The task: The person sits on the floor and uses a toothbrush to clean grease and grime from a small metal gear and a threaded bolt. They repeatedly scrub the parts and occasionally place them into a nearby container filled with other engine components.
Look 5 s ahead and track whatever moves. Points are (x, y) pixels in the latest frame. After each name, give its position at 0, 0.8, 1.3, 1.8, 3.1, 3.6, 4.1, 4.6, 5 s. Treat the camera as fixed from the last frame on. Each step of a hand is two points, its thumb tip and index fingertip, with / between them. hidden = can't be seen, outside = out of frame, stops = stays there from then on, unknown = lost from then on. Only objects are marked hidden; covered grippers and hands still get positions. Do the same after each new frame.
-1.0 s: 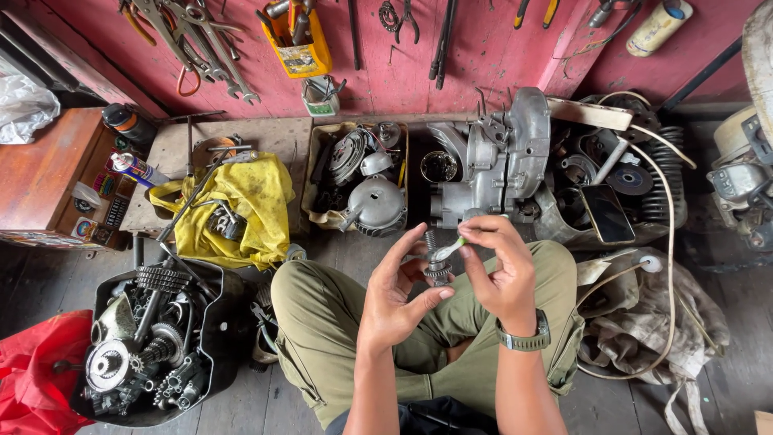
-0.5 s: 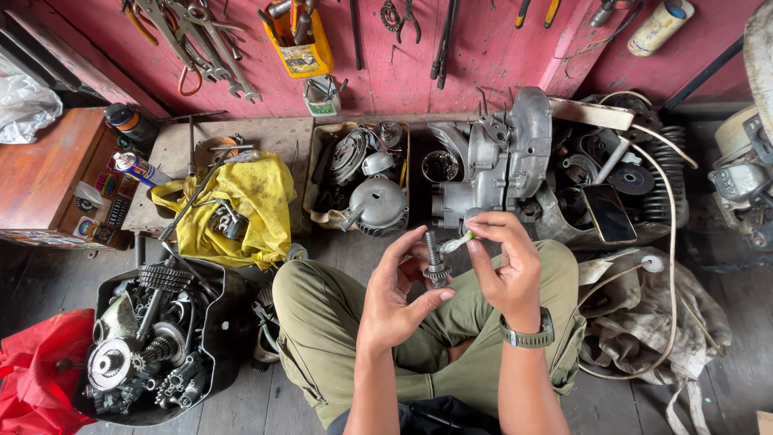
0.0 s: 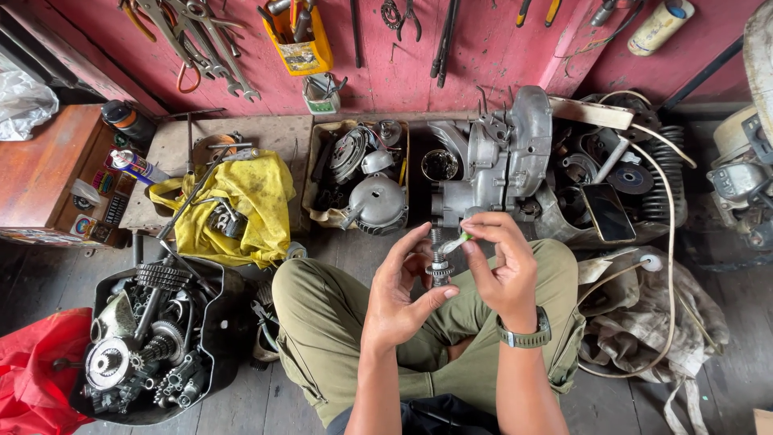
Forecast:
left hand: (456, 290)/(422, 226) (446, 277)/(430, 233) (444, 274)/(434, 234) (447, 275)/(440, 235) (455, 289)/(451, 244) (452, 287)/(449, 243) (452, 286)/(447, 241) (449, 281)/(441, 239) (444, 275)/(440, 238)

